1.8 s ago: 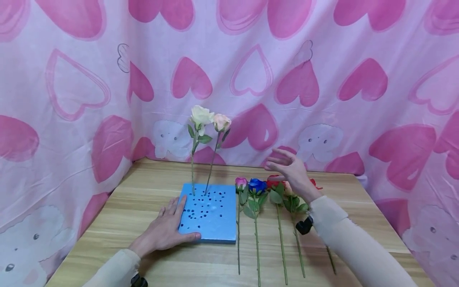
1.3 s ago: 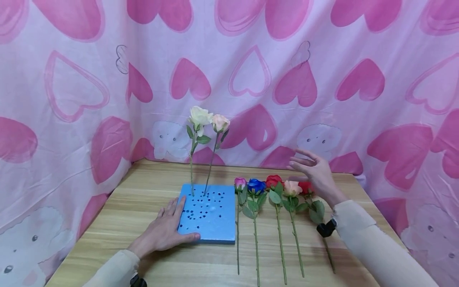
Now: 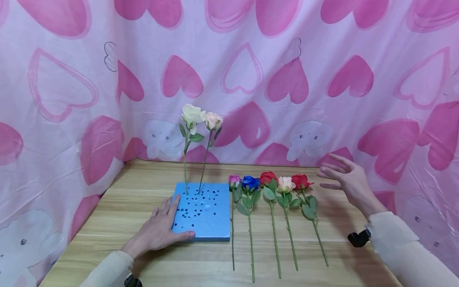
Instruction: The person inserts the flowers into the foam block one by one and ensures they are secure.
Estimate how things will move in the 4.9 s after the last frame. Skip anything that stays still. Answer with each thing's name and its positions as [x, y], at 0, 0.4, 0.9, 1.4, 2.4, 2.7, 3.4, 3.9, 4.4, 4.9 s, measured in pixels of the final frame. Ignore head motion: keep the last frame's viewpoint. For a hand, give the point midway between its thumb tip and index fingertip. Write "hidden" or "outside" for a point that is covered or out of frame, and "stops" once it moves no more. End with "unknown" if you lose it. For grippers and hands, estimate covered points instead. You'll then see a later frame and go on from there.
large red rose: [311, 210] [311, 210] [311, 210] [311, 210] [311, 210] [310, 210] [312, 210] [310, 206] [314, 198] [316, 182]
right hand: [329, 161] [327, 172] [323, 189] [318, 203] [313, 211] [312, 212] [313, 213] [313, 209] [315, 202] [318, 183]

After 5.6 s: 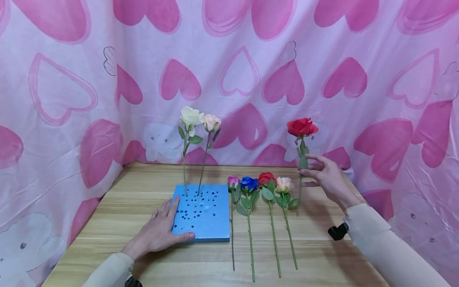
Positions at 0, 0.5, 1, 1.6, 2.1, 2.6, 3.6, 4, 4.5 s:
large red rose: [302, 163] [292, 155] [280, 151] [261, 148] [245, 150] [233, 151] [220, 155] [219, 158] [219, 159]
right hand: [304, 163] [293, 156] [281, 151] [262, 148] [244, 150] [232, 151] [219, 156] [219, 159] [218, 160]

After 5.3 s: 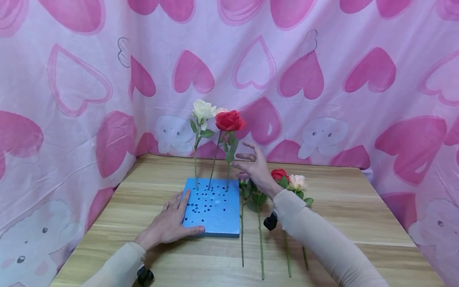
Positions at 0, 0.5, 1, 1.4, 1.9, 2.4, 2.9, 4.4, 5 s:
right hand: [239, 152] [244, 154] [265, 155] [287, 155] [309, 163] [308, 173] [305, 192] [301, 214] [300, 215]

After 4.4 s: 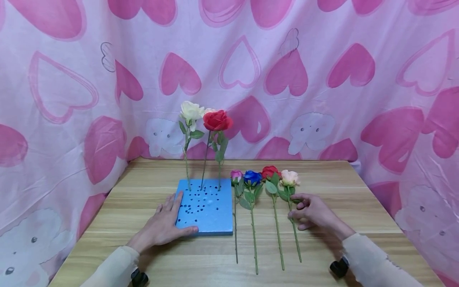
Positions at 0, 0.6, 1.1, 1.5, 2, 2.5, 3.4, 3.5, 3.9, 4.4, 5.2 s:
peach rose: [291, 210] [292, 211] [294, 209] [295, 203] [300, 187] [303, 173] [280, 157] [276, 156] [261, 152] [240, 151] [211, 152]
right hand: [292, 209] [291, 209] [294, 209] [296, 202] [302, 184] [305, 170] [282, 158] [278, 157] [262, 153] [239, 153] [210, 155]

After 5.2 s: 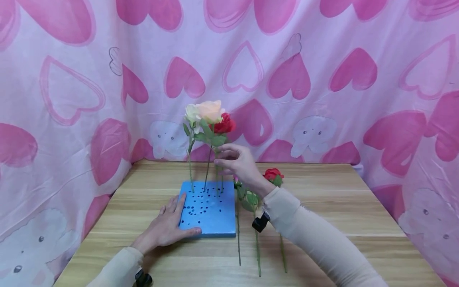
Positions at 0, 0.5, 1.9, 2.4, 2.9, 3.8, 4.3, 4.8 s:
peach rose: [215, 154] [202, 156] [194, 162] stops
right hand: [214, 157] [201, 158] [193, 166] [193, 170] [197, 171] [213, 167] [237, 162] [265, 163]

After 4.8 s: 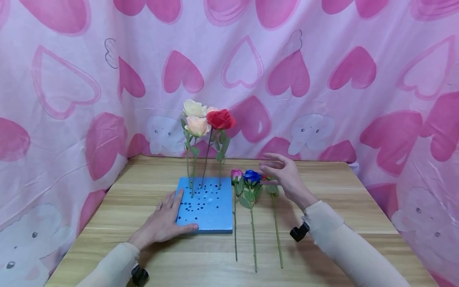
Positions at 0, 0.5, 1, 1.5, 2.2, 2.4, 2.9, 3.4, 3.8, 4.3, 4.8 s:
red rose with long stem: [275, 209] [275, 209] [275, 209] [275, 209] [275, 209] [275, 209] [276, 209] [276, 210] [278, 209] [279, 200] [274, 175]
right hand: [263, 161] [279, 165] [284, 176] [283, 191] [277, 201] [276, 203] [274, 206] [274, 207] [277, 207] [280, 195] [275, 173]

